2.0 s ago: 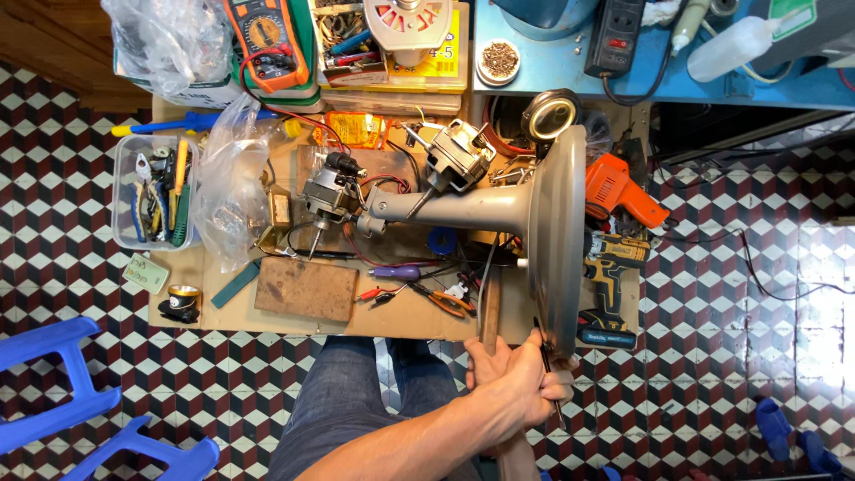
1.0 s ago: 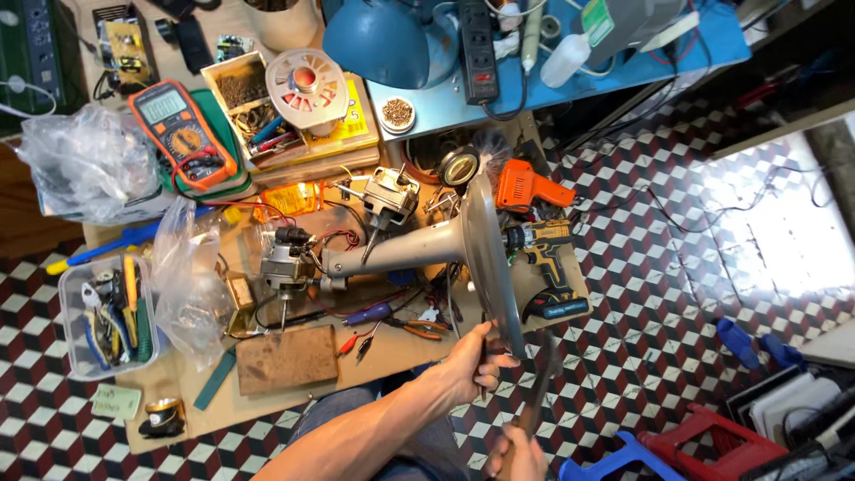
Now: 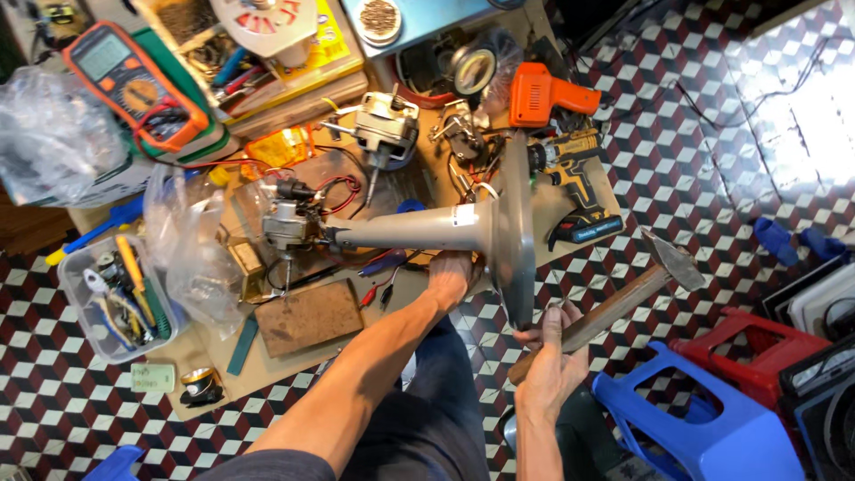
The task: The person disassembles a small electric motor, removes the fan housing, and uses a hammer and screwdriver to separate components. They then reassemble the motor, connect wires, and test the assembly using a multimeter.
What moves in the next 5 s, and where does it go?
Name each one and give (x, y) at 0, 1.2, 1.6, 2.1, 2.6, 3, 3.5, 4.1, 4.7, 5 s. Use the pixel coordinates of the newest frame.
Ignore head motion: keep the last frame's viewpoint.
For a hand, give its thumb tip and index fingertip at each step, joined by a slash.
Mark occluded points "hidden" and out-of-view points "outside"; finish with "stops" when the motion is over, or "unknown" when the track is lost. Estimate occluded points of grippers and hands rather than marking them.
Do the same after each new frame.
hammer with wooden handle: (617, 305) (613, 321) (622, 294) (597, 299) (521, 293) (455, 287) (367, 279) (352, 292) (313, 327) (315, 332)
grey fan stand with base: (468, 227) (480, 209) (461, 189) (463, 200) stops
thin dark screwdriver shaft: hidden hidden hidden (476, 287) (236, 396) (47, 372) (92, 330) hidden hidden hidden
bunch of pliers and orange-handled hand tools: (126, 297) (126, 297) (126, 297) (126, 297) (126, 297) (126, 297) (126, 297) (130, 301) (98, 307) (99, 307)
left hand: (471, 270)/(466, 263) (519, 245)/(500, 229) (512, 259)/(499, 243) (492, 313)/(484, 312) (254, 402)/(248, 399) (63, 384)/(60, 381) (102, 339)/(95, 342) (135, 329)/(102, 330) (101, 342)/(96, 346) (105, 339)/(93, 344)
right hand: (553, 313)/(564, 303) (589, 327)/(581, 320) (586, 308)/(575, 303) (560, 300)/(553, 298) (470, 310)/(478, 299) (388, 319)/(403, 305) (349, 310)/(365, 299) (339, 321)/(352, 311) (296, 349)/(315, 340) (296, 351)/(315, 343)

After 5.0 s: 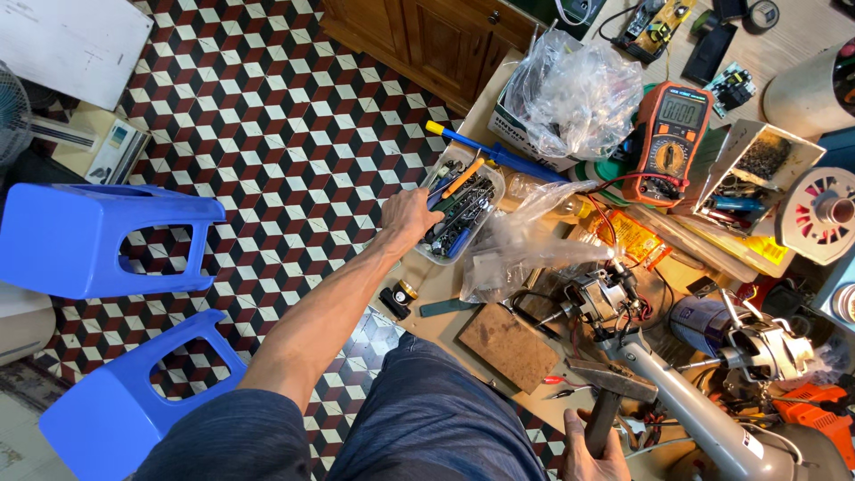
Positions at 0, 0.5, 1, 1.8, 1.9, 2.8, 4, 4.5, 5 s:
hammer with wooden handle: (601, 421) (597, 414) (592, 414) (590, 406) (588, 408) (579, 398) (567, 413) (586, 477) outside
slim steel punch rod: hidden hidden hidden hidden hidden hidden (430, 188) (522, 332) (559, 432)
bunch of pliers and orange-handled hand tools: (449, 184) (447, 183) (448, 180) (475, 213) (476, 215) (481, 209) stops
left hand: (442, 216)/(426, 205) (440, 214)/(427, 205) (438, 206)/(427, 200) (472, 232)/(458, 219) (476, 236)/(464, 225) (435, 216)/(431, 205) (438, 204)/(432, 210) (507, 337)/(505, 328) (561, 427)/(553, 438)
right hand: (571, 411)/(578, 416) (569, 410)/(578, 411) (564, 411)/(574, 410) (562, 407)/(573, 408) (561, 406)/(574, 407) (553, 400)/(567, 399) (540, 413)/(548, 411) (562, 465)/(563, 468) outside

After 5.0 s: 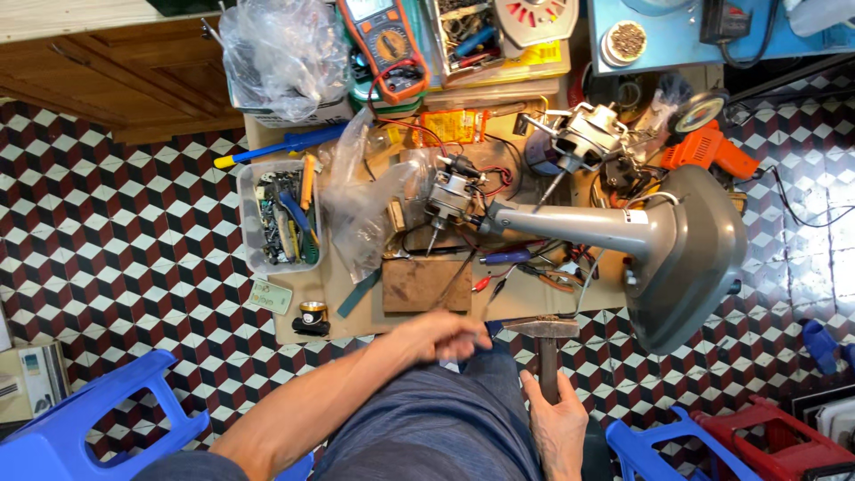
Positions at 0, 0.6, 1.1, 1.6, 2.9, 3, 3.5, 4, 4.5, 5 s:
hammer with wooden handle: (546, 369) (579, 349) (577, 355) (562, 356) (536, 342) (547, 326) (549, 337) (545, 326) (549, 334) (540, 326)
slim steel punch rod: (484, 327) (498, 252) (506, 252) (510, 247) (509, 249) (508, 246) (509, 247) (508, 249) (503, 251) (496, 251)
left hand: (482, 323)/(483, 336) (503, 253)/(495, 246) (513, 254)/(504, 248) (514, 248)/(504, 242) (515, 241)/(510, 240) (512, 240)/(507, 241) (511, 238)/(504, 238) (511, 239)/(506, 239) (506, 242)/(504, 241) (498, 244)/(494, 243)
right hand: (525, 376)/(530, 379) (566, 357)/(570, 359) (560, 361)/(563, 365) (550, 352)/(547, 354) (567, 288)/(550, 296) (557, 288)/(542, 298) (571, 288)/(552, 296) (547, 282)/(535, 295) (553, 282)/(542, 296) (542, 277)/(533, 292)

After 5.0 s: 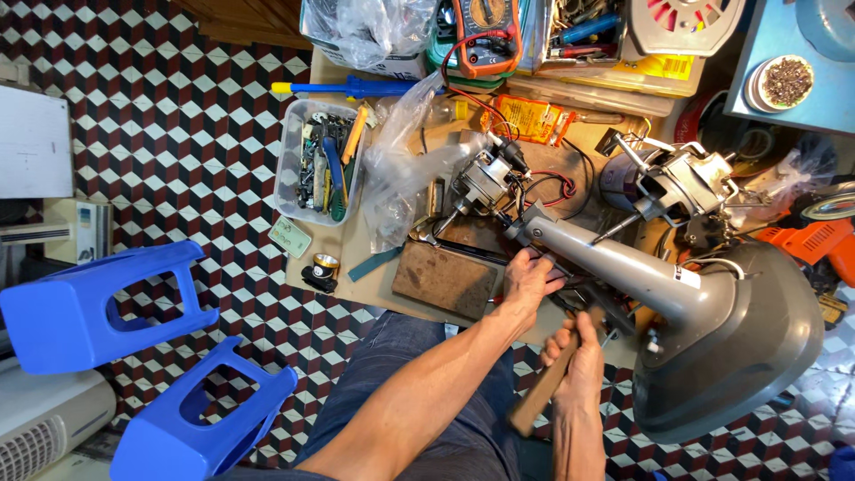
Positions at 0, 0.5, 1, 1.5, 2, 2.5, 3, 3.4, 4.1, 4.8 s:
hammer with wooden handle: (561, 363) (577, 375) (595, 360) (584, 290) (576, 321) stops
grey fan stand with base: (684, 297) (684, 297) (684, 297) (684, 297) (670, 302) (674, 289) (670, 288) (667, 290) (666, 304) (673, 321)
slim steel punch rod: (545, 259) (542, 258) (539, 262) (504, 277) hidden hidden hidden hidden hidden hidden
left hand: (550, 254)/(547, 250) (549, 256)/(537, 252) (550, 269)/(544, 263) (489, 260)/(483, 254) (500, 230)/(498, 222) (501, 215)/(505, 213) (500, 208)/(504, 213) (503, 205)/(506, 222) (506, 209)/(507, 215) (513, 220)/(526, 226)
right hand: (586, 314)/(568, 324) (584, 316)/(569, 330) (571, 318)/(579, 336) (572, 301)/(583, 302) (584, 279)/(607, 260) (596, 285)/(623, 243) (603, 285)/(615, 244) (598, 288)/(615, 250) (598, 298)/(619, 258) (613, 321)/(625, 282)

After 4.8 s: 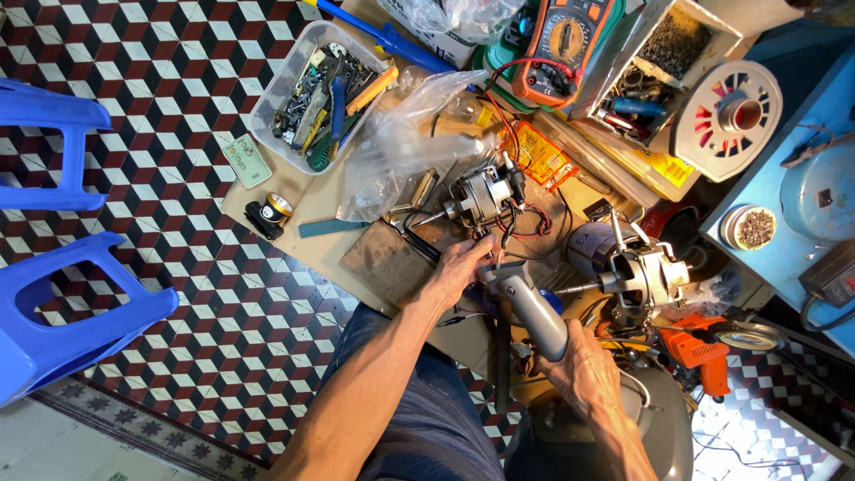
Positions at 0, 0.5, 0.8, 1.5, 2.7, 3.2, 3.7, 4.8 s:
grey fan stand with base: (588, 381) (585, 404) (584, 412) (576, 419) (566, 432) (571, 434) outside outside
small fan motor with red and black wires: (485, 194) (484, 190) (483, 188) (482, 187) (504, 193) stops
left hand: (489, 239)/(496, 248) (478, 230)/(488, 240) (475, 235)/(483, 240) (475, 235)/(477, 239) (463, 239)/(455, 235) (454, 236)/(449, 232) (505, 311)/(511, 310) (608, 467)/(606, 477)
right hand: (540, 364)/(563, 333) (546, 386)/(570, 355) (548, 392)/(572, 355) (540, 400)/(571, 374) (535, 416)/(565, 393) (540, 416)/(572, 391) outside/(634, 467) outside

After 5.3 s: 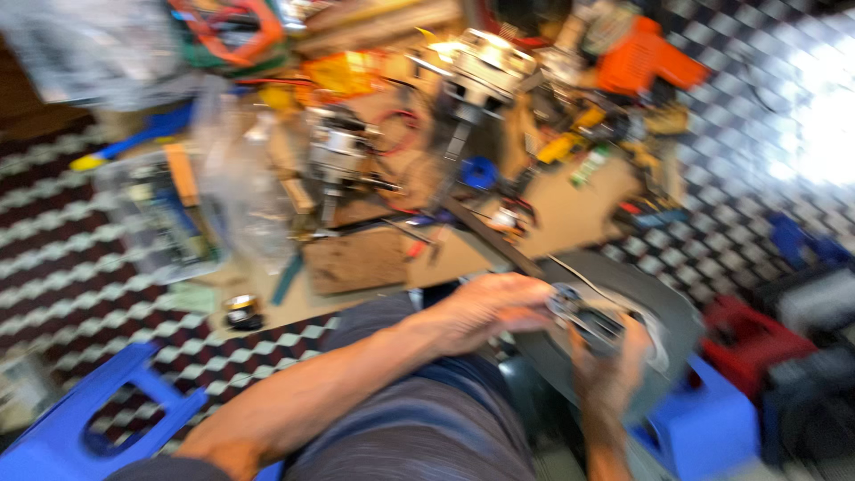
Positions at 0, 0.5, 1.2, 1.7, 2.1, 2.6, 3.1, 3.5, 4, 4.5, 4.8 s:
grey fan stand with base: (604, 337) (597, 339) (593, 345) (590, 346) (582, 348) (595, 357) (606, 352) (604, 360) (648, 392) outside outside
left hand: (547, 289)/(563, 297) (527, 281)/(541, 288) (507, 268)/(514, 278) (371, 235)/(368, 196) (372, 236)/(373, 200) (377, 221)/(379, 191) (503, 298)/(516, 267) (623, 353)/(635, 329) (717, 437)/(722, 412) outside (734, 454)/(691, 413)
right hand: (581, 329)/(621, 314) (563, 333)/(618, 315) (558, 339)/(615, 318) (555, 344)/(604, 323) (549, 348)/(600, 321) (569, 343)/(621, 328) (577, 348)/(628, 332) (583, 356)/(627, 340) (650, 402)/(686, 399) outside outside

